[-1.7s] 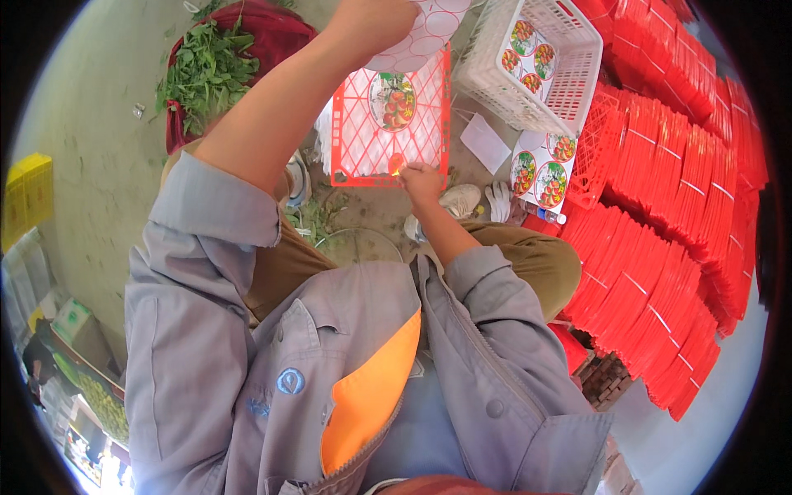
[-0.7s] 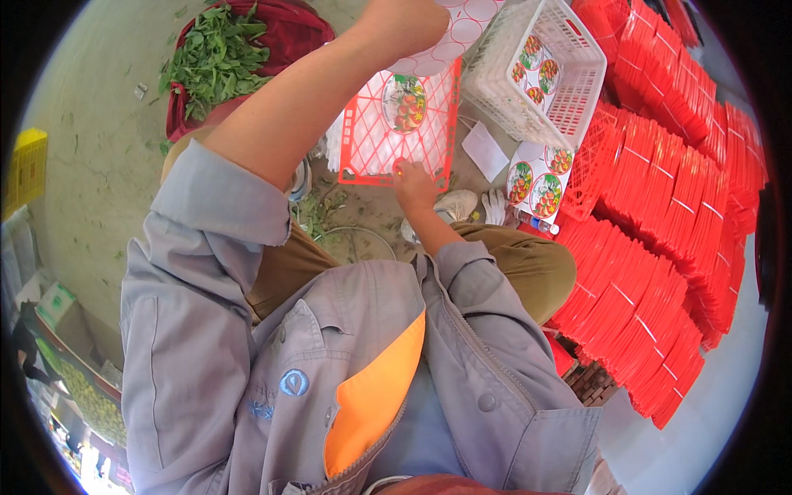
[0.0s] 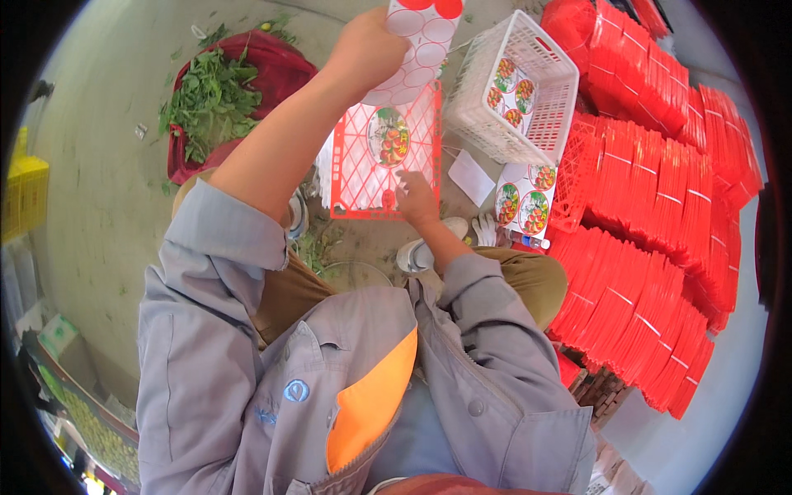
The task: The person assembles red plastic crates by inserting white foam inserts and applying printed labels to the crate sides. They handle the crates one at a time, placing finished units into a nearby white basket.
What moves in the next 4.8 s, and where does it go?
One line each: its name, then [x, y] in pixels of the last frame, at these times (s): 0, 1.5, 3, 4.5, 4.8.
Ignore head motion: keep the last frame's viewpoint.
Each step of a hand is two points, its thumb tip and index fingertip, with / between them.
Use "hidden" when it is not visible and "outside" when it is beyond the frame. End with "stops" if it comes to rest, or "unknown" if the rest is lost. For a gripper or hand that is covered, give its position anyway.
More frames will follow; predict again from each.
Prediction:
red plastic lattice crate lid: [386, 146] [381, 139] [538, 284] hidden hidden
sheet of small red oval stickers: [418, 49] [541, 146] hidden [444, 184] [420, 163]
left hand: [409, 43]/[409, 29] [376, 213]/[399, 188] [572, 319]/[577, 310] [426, 163]/[429, 136] [407, 154]/[437, 141]
right hand: [397, 189]/[400, 172] [547, 159]/[549, 160] [436, 167]/[434, 163] [459, 196]/[482, 172] [475, 168]/[481, 157]

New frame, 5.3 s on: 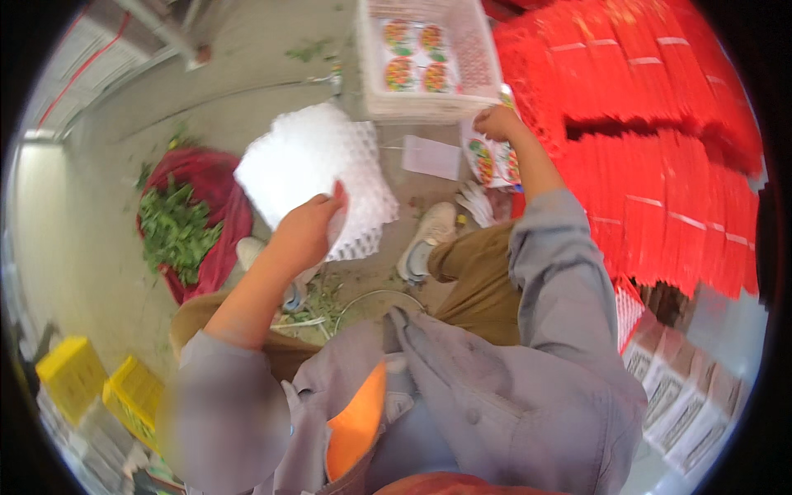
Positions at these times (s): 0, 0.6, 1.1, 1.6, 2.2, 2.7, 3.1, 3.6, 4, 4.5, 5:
red plastic lattice crate lid: [535, 99] [529, 85] [528, 86] [532, 59] [324, 175] [334, 182] [316, 188] [319, 200] [317, 193] [307, 202] [307, 202]
sheet of small red oval stickers: [334, 220] [325, 229] [321, 224] [208, 163] [187, 168] [203, 157] [201, 161] [196, 170] [193, 176] [263, 146] [357, 209]
left hand: [323, 226]/[340, 207] [311, 236]/[328, 218] [308, 235]/[321, 215] [186, 164]/[185, 123] [158, 172]/[147, 131] [178, 158]/[171, 118] [179, 168]/[173, 124] [176, 176]/[166, 132] [173, 187]/[164, 142] [236, 158]/[218, 99] [346, 177]/[351, 157]
right hand: [482, 129]/[484, 126] [536, 137]/[550, 133] [544, 122]/[551, 117] [624, 115]/[613, 102] [399, 220]/[391, 218] [390, 209]/[402, 208] [353, 170]/[360, 155] [352, 165]/[353, 157] [346, 162]/[353, 152] [362, 132]/[362, 121] [352, 164]/[348, 140]

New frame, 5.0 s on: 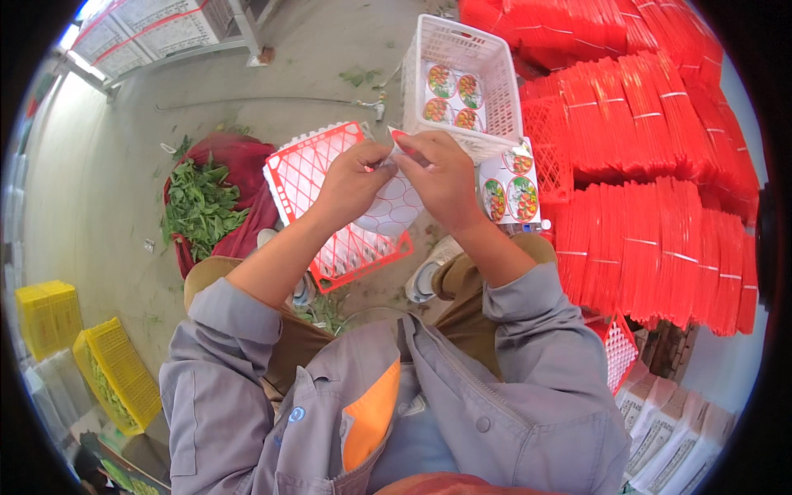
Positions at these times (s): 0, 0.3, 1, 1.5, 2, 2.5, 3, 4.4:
sheet of small red oval stickers: [394, 198] [372, 166] [362, 166] [350, 176] [334, 151] [321, 142] [286, 138] [255, 116]
small red oval sticker: hidden hidden [367, 136] hidden hidden hidden [338, 137] hidden
left hand: [389, 171]/[395, 157] [364, 163]/[370, 153] [346, 165]/[358, 147] [338, 165]/[348, 143] [314, 157]/[326, 139] [297, 145]/[306, 129] [270, 140]/[282, 128] [246, 123]/[245, 106]
right hand: [399, 158]/[400, 137] [383, 155]/[378, 142] [372, 151]/[370, 139] [360, 146]/[360, 138] [362, 141]/[356, 142] [344, 132]/[335, 152] [343, 135]/[343, 139] [328, 153]/[332, 148]

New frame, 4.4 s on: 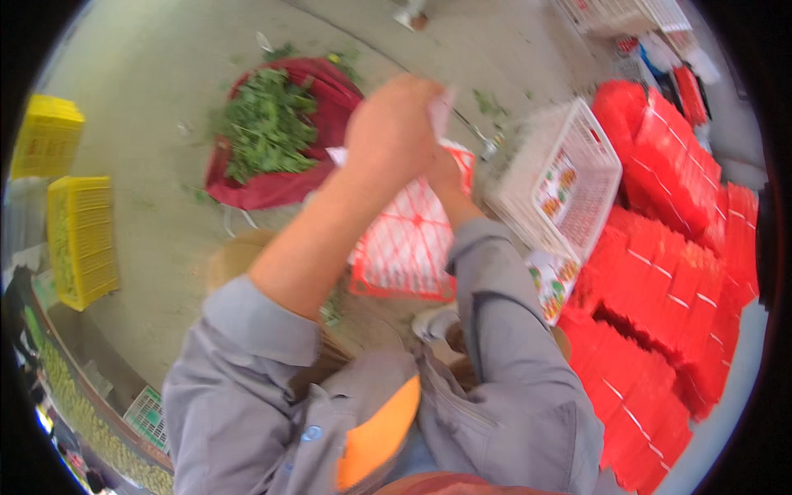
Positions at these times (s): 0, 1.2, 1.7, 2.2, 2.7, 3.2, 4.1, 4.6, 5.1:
sheet of small red oval stickers: [441, 114] [504, 208] [497, 226] [498, 230] [482, 221] [463, 183] [461, 169] stops
small red oval sticker: hidden [546, 209] [537, 214] [524, 220] [532, 220] [530, 232] [405, 278] stops
left hand: [426, 113]/[435, 93] [487, 209]/[494, 196] [484, 216]/[490, 213] [493, 224]/[496, 222] [472, 218]/[486, 208] [437, 176]/[458, 158] [458, 137]/[463, 124] stops
right hand: [425, 158]/[430, 155] [517, 226]/[532, 210] [517, 225]/[521, 217] [512, 231]/[515, 220] [503, 221]/[509, 212] [515, 215]/[509, 211] [407, 284]/[408, 278] stops

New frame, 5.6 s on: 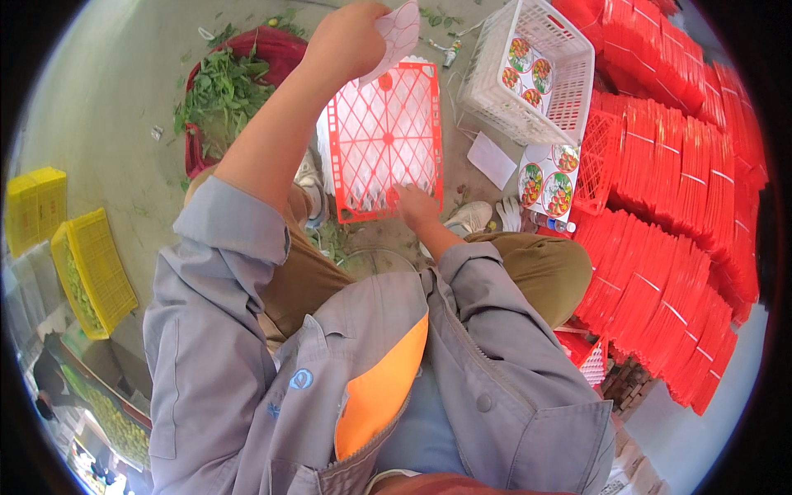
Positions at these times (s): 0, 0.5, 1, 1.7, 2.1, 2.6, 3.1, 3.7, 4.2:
sheet of small red oval stickers: [395, 40] [440, 90] [471, 138] hidden hidden hidden hidden hidden hidden
sheet of large oval fruit labels: [548, 179] [548, 179] [548, 179] [548, 179] [548, 179] [535, 179] [535, 176] [530, 161] [471, 133]
left hand: [376, 32]/[377, 19] [413, 72]/[426, 60] [395, 102]/[402, 87] [391, 123]/[401, 106] [388, 131]/[396, 115] [396, 134]/[407, 116] [388, 124]/[401, 106] [403, 100]/[418, 52] [407, 122]/[419, 106]
right hand: [401, 199]/[397, 186] [476, 123]/[458, 95] [473, 143]/[477, 139] [488, 183]/[494, 183] [502, 176]/[514, 180] [554, 191]/[553, 196] [522, 183]/[520, 184] [569, 199]/[560, 193] [546, 157]/[540, 144]

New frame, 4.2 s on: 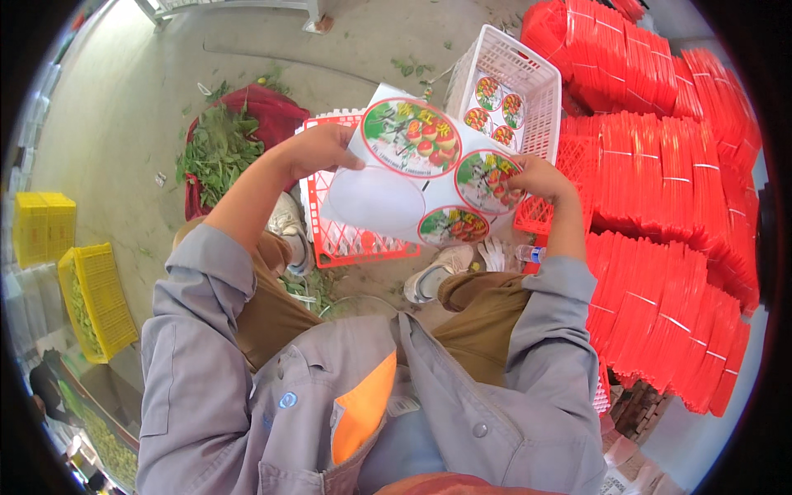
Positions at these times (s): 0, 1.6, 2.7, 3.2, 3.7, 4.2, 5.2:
sheet of large oval fruit labels: [423, 171] [409, 161] [360, 47] [312, 83] [302, 90] [306, 89] [270, 82]
large oval fruit label: hidden hidden [434, 134] [375, 187] [364, 184] stops
left hand: [363, 167]/[376, 151] [423, 161]/[411, 165] [306, 47]/[305, 41] [289, 30]/[284, 31] [286, 34]/[284, 32] [292, 32]/[293, 32] [264, 45]/[266, 47]
right hand: [507, 186]/[502, 174] [453, 158]/[451, 154] [452, 160]/[442, 152] [389, 208]/[391, 207] [381, 200]/[382, 199] [383, 202]/[383, 204] [365, 199]/[380, 164]

